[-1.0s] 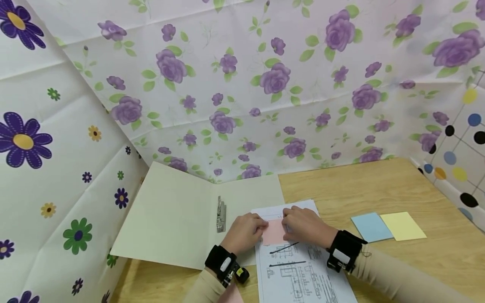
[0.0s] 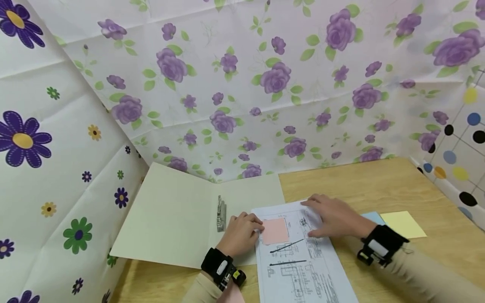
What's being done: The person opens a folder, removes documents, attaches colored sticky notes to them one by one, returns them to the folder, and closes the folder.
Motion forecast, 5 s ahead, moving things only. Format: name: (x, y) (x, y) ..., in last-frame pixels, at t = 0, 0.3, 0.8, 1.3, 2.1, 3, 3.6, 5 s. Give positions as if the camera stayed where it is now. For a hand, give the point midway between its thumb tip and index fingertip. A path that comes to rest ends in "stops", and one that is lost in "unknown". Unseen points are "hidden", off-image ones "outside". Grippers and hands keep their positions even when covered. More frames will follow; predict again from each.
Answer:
blue sticky note pad: (373, 219) (373, 219) (369, 227) (369, 227) (365, 222) (336, 216) (308, 222) (295, 221)
left hand: (258, 227) (259, 227) (258, 227) (259, 226) (258, 227) (275, 217) (294, 220) (281, 221)
right hand: (300, 217) (343, 214) (361, 225) (360, 229) (360, 226) (334, 215) (307, 217) (312, 215)

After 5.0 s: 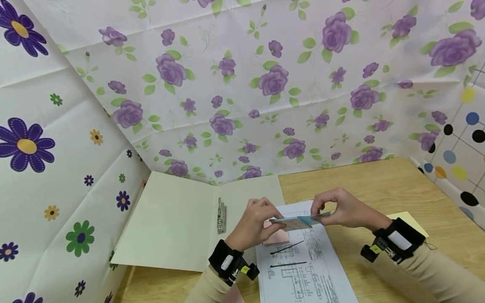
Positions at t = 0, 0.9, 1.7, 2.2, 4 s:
blue sticky note pad: (291, 222) (257, 228) (228, 278) (229, 288) (227, 286)
single blue sticky note: (312, 220) (326, 212) (323, 214) (324, 215) (298, 206)
left hand: (280, 223) (250, 225) (220, 275) (224, 297) (278, 203)
right hand: (310, 216) (324, 207) (320, 210) (322, 211) (294, 201)

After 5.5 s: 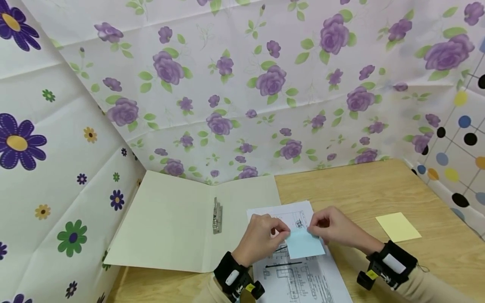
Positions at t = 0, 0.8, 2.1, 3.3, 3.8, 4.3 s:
single blue sticky note: (305, 243) (306, 270) (306, 272) (303, 276) (307, 275) (314, 278)
left hand: (285, 231) (287, 256) (287, 258) (287, 258) (287, 257) (305, 272)
right hand: (305, 230) (308, 253) (309, 253) (302, 273) (316, 274) (318, 275)

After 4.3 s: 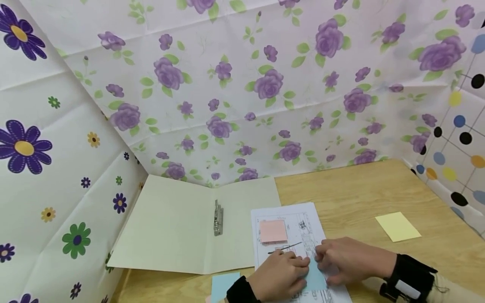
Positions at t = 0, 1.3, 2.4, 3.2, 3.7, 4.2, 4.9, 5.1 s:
single blue sticky note: (314, 277) (353, 250) stops
printed drawing sheet with black lines: (299, 256) (299, 256) (299, 256) (300, 252) (335, 242) (344, 236) stops
yellow sticky note pad: (398, 226) (398, 226) (398, 226) (398, 226) (398, 226) (398, 226) (398, 226) (387, 226)
left hand: (305, 272) (280, 278) (280, 279) (279, 274) (274, 274) stops
right hand: (318, 275) (311, 248) (301, 225) (307, 206) (338, 196) (345, 192) (379, 227) (383, 229)

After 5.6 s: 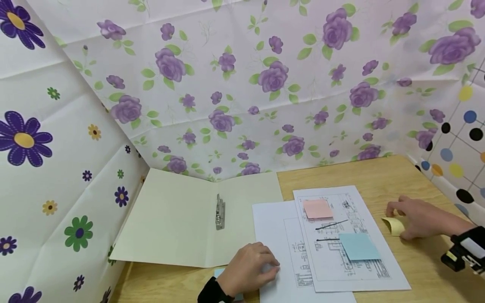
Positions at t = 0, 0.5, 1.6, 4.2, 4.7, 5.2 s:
yellow sticky note pad: (395, 226) (393, 220) (394, 210) (281, 235) (257, 232) (227, 251)
left hand: (274, 265) (260, 246) (248, 228) (270, 232) (245, 232) (216, 250)
right hand: (388, 225) (386, 226) (388, 206) unknown

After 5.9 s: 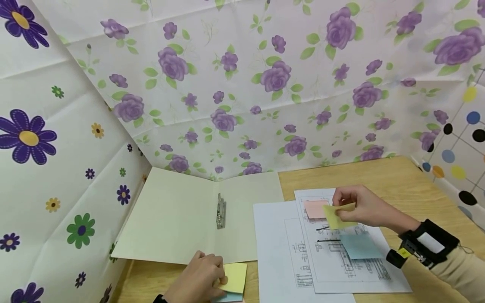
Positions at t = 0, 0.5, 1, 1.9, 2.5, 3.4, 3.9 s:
single yellow sticky note: (339, 216) (335, 206) (321, 210) (294, 216) (288, 225) (282, 223) (279, 231)
left hand: (225, 286) (233, 253) (260, 214) (274, 204) (269, 208) (264, 214) (264, 222)
right hand: (331, 210) (327, 201) unknown

